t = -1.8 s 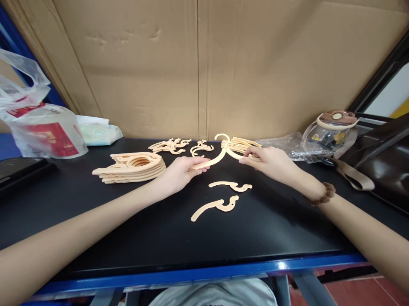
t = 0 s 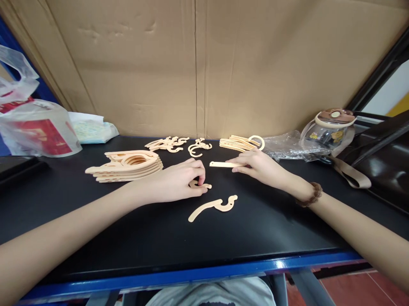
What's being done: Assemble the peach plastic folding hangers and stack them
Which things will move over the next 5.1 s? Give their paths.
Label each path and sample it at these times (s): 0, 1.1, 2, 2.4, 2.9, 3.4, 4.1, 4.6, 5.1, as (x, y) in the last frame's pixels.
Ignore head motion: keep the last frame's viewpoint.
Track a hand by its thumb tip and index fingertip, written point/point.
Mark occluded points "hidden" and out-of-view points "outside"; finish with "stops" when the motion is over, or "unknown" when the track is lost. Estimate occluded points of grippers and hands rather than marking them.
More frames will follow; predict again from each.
peach folding hanger with hook: (246, 163) (243, 169) (243, 170) (242, 170) (241, 172) (241, 172) (242, 171) (241, 169) (239, 172)
peach notched hanger end piece: (195, 184) (194, 172) (195, 171) (195, 172) (196, 173) (195, 173) (194, 172) (196, 168) (203, 159)
left hand: (208, 189)/(198, 188) (213, 179)/(193, 180) (214, 176)/(193, 180) (212, 176)/(196, 184) (210, 175)/(196, 184) (209, 176)/(194, 182) (208, 172)/(197, 169) (192, 166)/(197, 175) (202, 175)/(217, 167)
right hand: (232, 169)/(225, 165) (229, 178)/(219, 172) (228, 178)/(218, 172) (228, 179)/(217, 172) (227, 181)/(216, 175) (227, 179)/(216, 176) (226, 177)/(221, 176) (231, 180)/(230, 167) (226, 185)/(225, 155)

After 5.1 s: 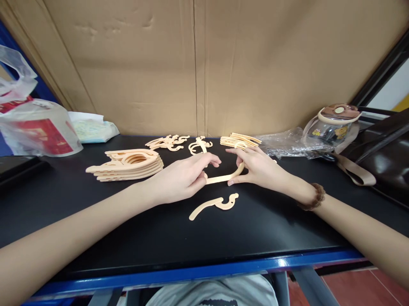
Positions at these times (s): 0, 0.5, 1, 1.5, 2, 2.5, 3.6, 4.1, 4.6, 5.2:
peach folding hanger with hook: (240, 170) (239, 171) (228, 179) (212, 189) (179, 194) (190, 189) (195, 182) (196, 183) (195, 176) (190, 175)
peach notched hanger end piece: (204, 157) (211, 170) hidden hidden hidden hidden hidden hidden hidden (185, 162)
peach notched hanger end piece: (215, 201) (215, 201) (215, 201) (215, 202) (226, 187) (226, 177) (239, 172) (238, 168) (233, 174) (233, 179)
left hand: (202, 173)/(217, 165) (211, 178)/(224, 165) (183, 173)/(206, 177) (202, 167)/(206, 165) (186, 175)/(208, 166) (209, 196)/(203, 190) (218, 184)/(210, 186) (220, 185)/(212, 187) (219, 179)/(211, 180) (225, 181)/(213, 182)
right hand: (227, 183)/(226, 153) (225, 183)/(224, 153) (229, 179)/(229, 160) (222, 195)/(214, 179) (235, 183)/(233, 178) (232, 179)/(236, 182) (234, 175)/(230, 169) (240, 166)/(232, 167) (228, 174)/(222, 179) (225, 180)/(235, 192)

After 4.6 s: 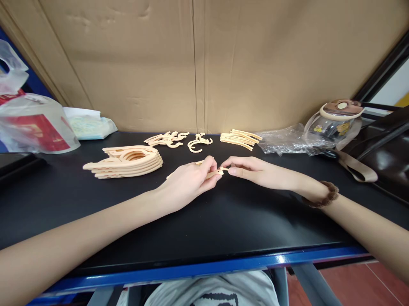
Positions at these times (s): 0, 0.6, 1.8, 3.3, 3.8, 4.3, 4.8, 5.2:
peach folding hanger with hook: (195, 173) (190, 172) (187, 169) (192, 177) (193, 177) (203, 180) (212, 176) (217, 178)
peach notched hanger end piece: hidden (185, 158) (182, 156) (183, 159) (183, 160) (177, 157) (177, 165) (178, 169)
peach notched hanger end piece: (233, 171) (234, 176) (230, 168) (234, 183) (235, 186) (243, 175) (255, 155) (241, 161)
left hand: (219, 176)/(211, 177) (225, 178)/(213, 179) (220, 172)/(223, 168) (225, 186)/(220, 187) (227, 188)/(221, 190) (222, 171)/(220, 165) (210, 167)/(220, 164) (215, 176)/(222, 174)
right hand: (229, 171)/(222, 175) (225, 177)/(236, 189) (228, 167)/(240, 184) (228, 187)/(237, 186) (227, 189)/(239, 187) (231, 184)/(248, 183) (252, 161)/(257, 166) (255, 161)/(247, 167)

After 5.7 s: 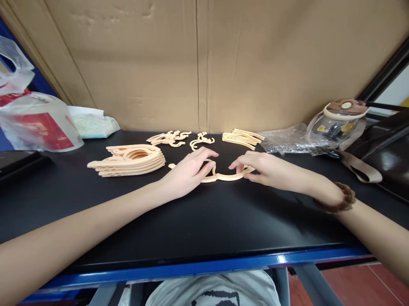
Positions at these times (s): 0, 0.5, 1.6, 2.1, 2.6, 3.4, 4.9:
peach folding hanger with hook: (217, 176) (231, 180) (134, 207) (132, 198) (128, 185) stops
left hand: (215, 162)/(219, 158) (212, 182)/(221, 159) (121, 221)/(136, 197) unknown
right hand: (246, 172)/(232, 171) (245, 161)/(236, 158) (230, 185)/(222, 175) stops

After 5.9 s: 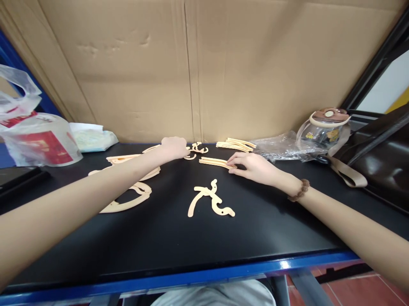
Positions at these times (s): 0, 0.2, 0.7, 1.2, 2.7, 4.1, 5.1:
peach curved hanger arm: (216, 163) (216, 164) (217, 169) (213, 170) (205, 175) (208, 163) (191, 172)
peach curved hanger arm: (217, 160) (217, 160) (218, 166) (215, 167) (208, 169) stops
peach plastic hanger hook: (190, 155) (191, 155) (201, 169) (213, 183) (231, 152) (234, 152) (224, 161)
left hand: (186, 155)/(183, 157) (185, 158)/(181, 161) (198, 174)/(190, 180) (208, 180)/(205, 183) (200, 149)/(198, 156) (212, 168)/(204, 167) (205, 176)/(199, 180)
right hand: (230, 170)/(227, 169) (228, 173)/(227, 169) (229, 170)/(223, 166) (221, 180)/(217, 178) (235, 154)/(230, 157) (232, 154)/(226, 157) (223, 168)/(220, 173)

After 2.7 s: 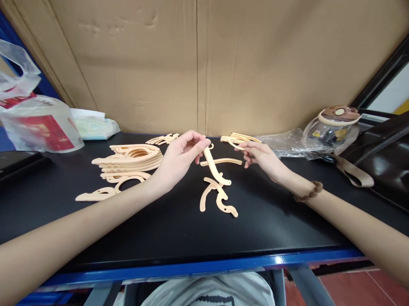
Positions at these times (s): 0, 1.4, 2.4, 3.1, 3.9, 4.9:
peach curved hanger arm: (213, 167) (216, 155) (197, 164) (194, 174) (199, 174) (196, 171)
peach plastic hanger hook: (236, 146) (241, 146) (231, 155) (236, 151) (228, 157) (227, 160)
left hand: (209, 140)/(206, 148) (220, 161)/(212, 160) (211, 169)/(205, 173) (222, 177)/(215, 177) (233, 183)/(212, 180) (225, 179)/(207, 183)
right hand: (243, 148)/(237, 151) (240, 148)/(234, 151) (232, 161)/(227, 167) (233, 160)/(234, 158) (228, 167)/(230, 164) (225, 172)/(229, 170)

